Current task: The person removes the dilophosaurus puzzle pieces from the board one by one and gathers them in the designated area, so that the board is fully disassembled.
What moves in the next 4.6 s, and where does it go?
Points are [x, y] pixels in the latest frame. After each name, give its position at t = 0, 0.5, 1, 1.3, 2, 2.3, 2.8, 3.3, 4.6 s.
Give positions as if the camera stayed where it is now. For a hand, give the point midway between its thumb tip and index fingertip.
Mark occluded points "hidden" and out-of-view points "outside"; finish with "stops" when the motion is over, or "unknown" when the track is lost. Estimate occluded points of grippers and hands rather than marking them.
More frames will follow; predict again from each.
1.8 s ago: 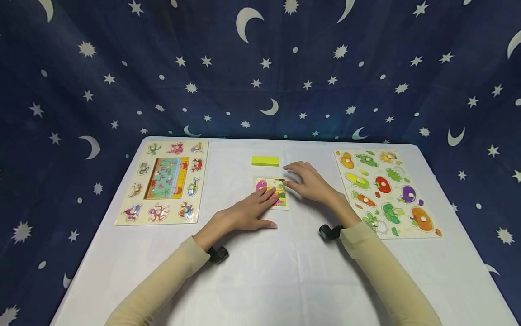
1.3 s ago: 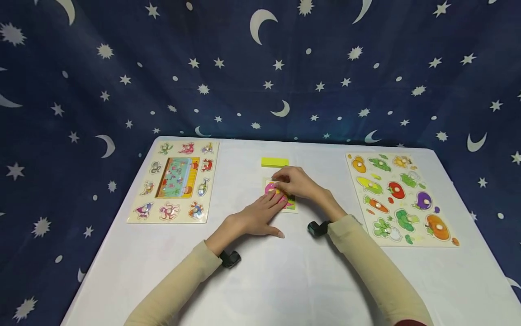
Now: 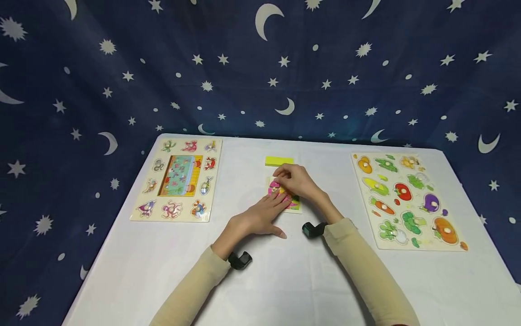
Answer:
pink dinosaur head puzzle piece: [274, 184] [289, 183] [307, 182] stops
right hand: [277, 179] [291, 176] [309, 176] [313, 178] [312, 179] [305, 178] [292, 182] [287, 183] [289, 177]

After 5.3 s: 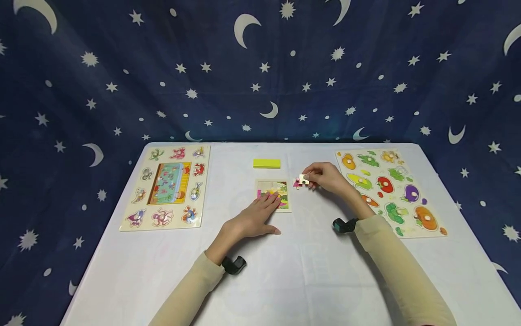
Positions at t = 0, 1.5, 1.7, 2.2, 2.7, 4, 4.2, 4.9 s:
dark foliage corner puzzle piece: [282, 186] [282, 186] [282, 186] [280, 186] [281, 185] [316, 181] [323, 181] [325, 183]
right hand: [306, 177] [296, 179] [288, 181] [283, 184] [283, 184] [319, 176] [326, 176] [327, 179]

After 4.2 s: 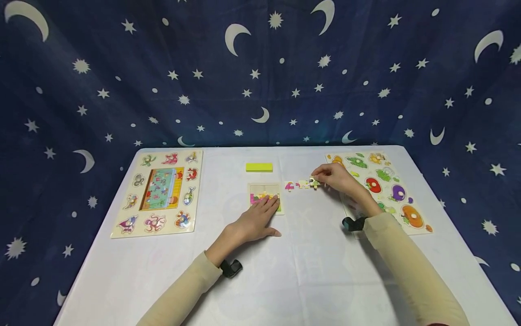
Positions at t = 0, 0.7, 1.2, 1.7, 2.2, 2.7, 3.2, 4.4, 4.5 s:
right hand: [317, 177] [318, 180] [311, 181] [286, 185] [266, 191] [257, 193] stops

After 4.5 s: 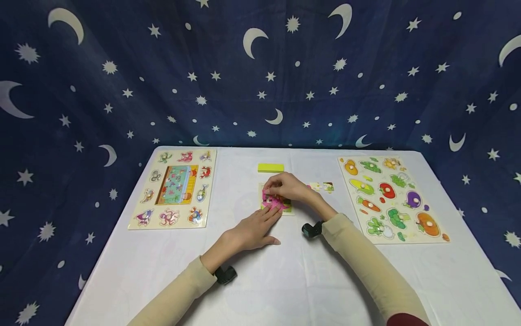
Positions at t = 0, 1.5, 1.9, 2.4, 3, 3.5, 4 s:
pink dinosaur neck puzzle piece: [269, 194] [304, 198] stops
right hand: [267, 193] [307, 195] [307, 196] [302, 194] [288, 193] [280, 193] [279, 194]

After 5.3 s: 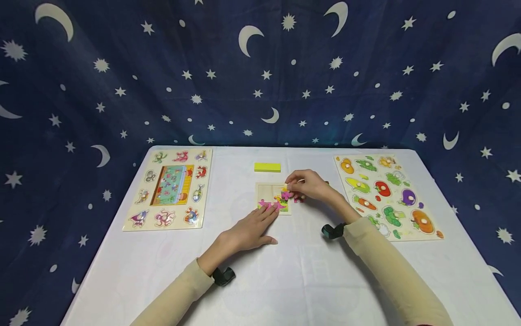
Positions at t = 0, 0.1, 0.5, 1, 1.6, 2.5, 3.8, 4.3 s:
pink and yellow dinosaur back puzzle piece: [287, 192] [290, 193] [307, 193] [313, 195] [313, 196] hidden hidden hidden
right hand: [289, 187] [293, 186] [308, 186] [316, 190] [317, 191] [291, 192] [283, 196] [289, 192]

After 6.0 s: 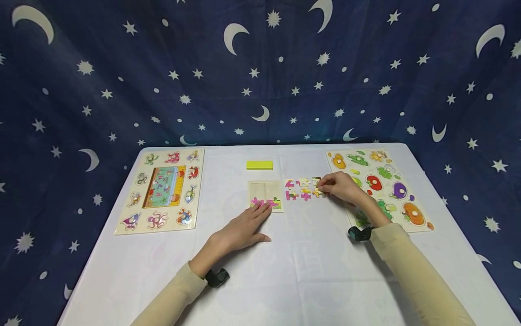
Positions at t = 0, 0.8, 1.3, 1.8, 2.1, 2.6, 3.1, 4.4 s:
green and pink corner puzzle piece: [277, 205] [277, 205] [277, 205] [277, 205] [276, 204] [276, 207] [276, 208] [308, 204]
right hand: [320, 188] [300, 193] [283, 198] [277, 200] [277, 200] [276, 201] [279, 205] [309, 196]

